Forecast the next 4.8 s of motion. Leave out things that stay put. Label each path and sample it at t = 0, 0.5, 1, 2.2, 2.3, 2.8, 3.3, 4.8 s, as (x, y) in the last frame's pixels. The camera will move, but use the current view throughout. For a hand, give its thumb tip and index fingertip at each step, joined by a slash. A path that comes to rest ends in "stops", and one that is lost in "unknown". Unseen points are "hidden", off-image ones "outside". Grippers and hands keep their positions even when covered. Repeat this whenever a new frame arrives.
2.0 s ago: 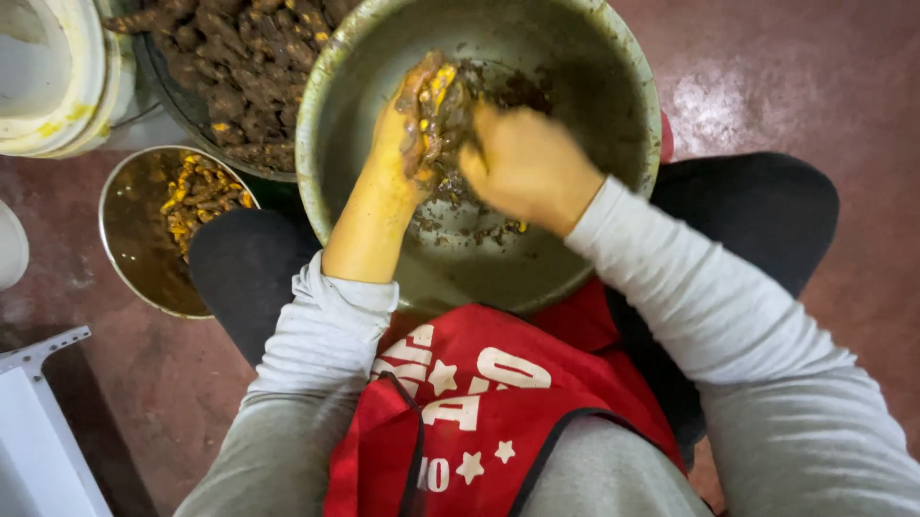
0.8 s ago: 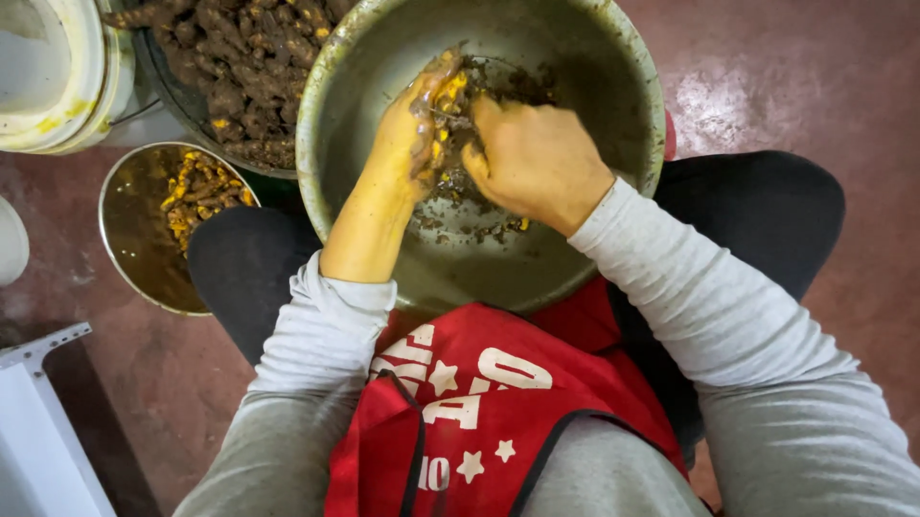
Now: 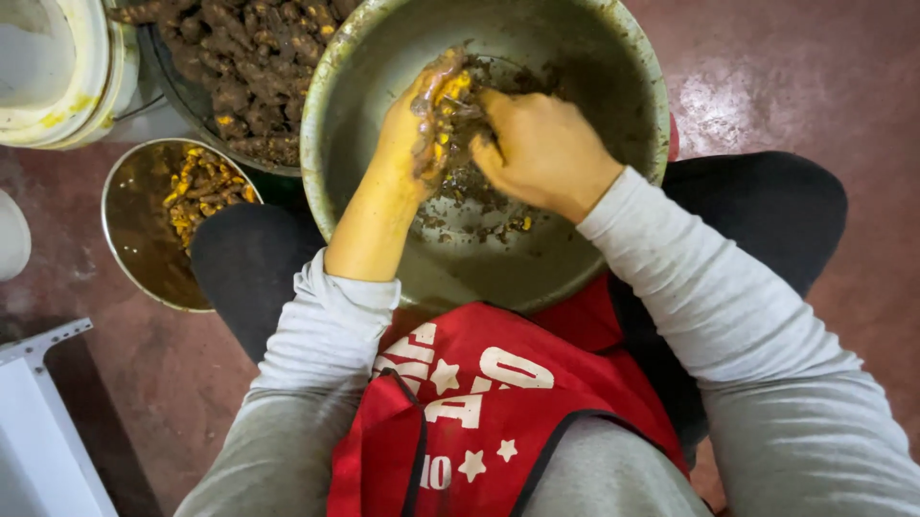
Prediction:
muddy turmeric root cluster: (448, 106) (455, 108) (468, 122) (453, 103) (455, 100) (455, 113) (454, 143) (449, 97)
wooden-handled knife: (469, 111) (468, 105) hidden hidden hidden hidden (623, 143) hidden
left hand: (452, 65)/(458, 66) (447, 45)/(457, 99) (476, 72)/(477, 112) (441, 53)/(439, 72) (441, 52)/(439, 73) (455, 52)/(436, 75) (475, 106)/(451, 149) (430, 49)/(455, 73)
right hand: (476, 140)/(500, 135) (477, 147)/(503, 122) (467, 158)/(513, 155) (458, 141)/(498, 157) (454, 138)/(494, 154) (462, 155)/(514, 120) (463, 183)/(506, 158) (453, 137)/(488, 121)

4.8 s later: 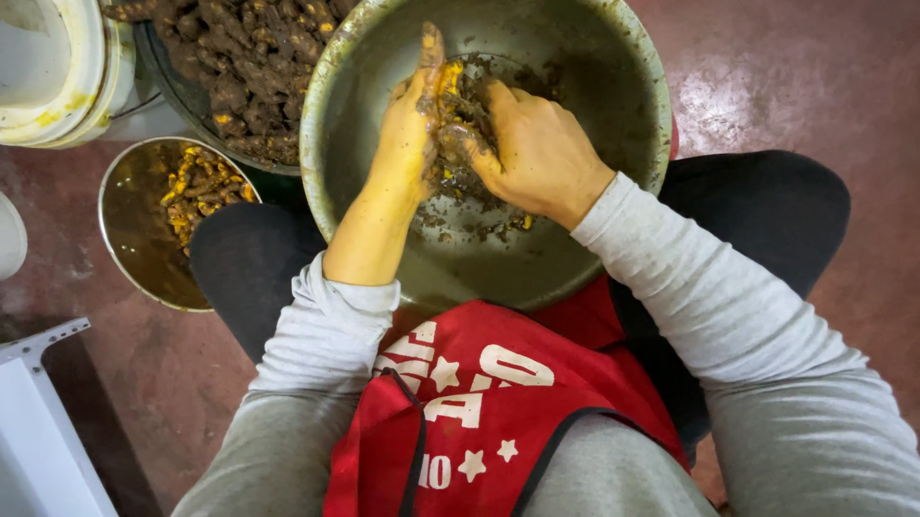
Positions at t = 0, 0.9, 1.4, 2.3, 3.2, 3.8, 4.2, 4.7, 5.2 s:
muddy turmeric root cluster: (451, 95) (457, 107) (442, 98) (438, 95) (437, 93) (442, 94) (455, 107) (466, 87) (490, 108)
left hand: (432, 47)/(457, 71) (451, 56)/(443, 80) (421, 56)/(419, 68) (413, 55)/(411, 64) (404, 61)/(402, 62) (429, 49)/(427, 64) (471, 70)/(475, 81) (490, 106)/(501, 57) (498, 120)/(515, 92)
right hand: (456, 136)/(491, 120) (460, 159)/(512, 157) (445, 166)/(492, 134) (452, 151)/(496, 120) (450, 147)/(493, 162) (460, 143)/(516, 113) (457, 160)/(501, 114) (494, 85)/(539, 130) (501, 84)/(504, 81)

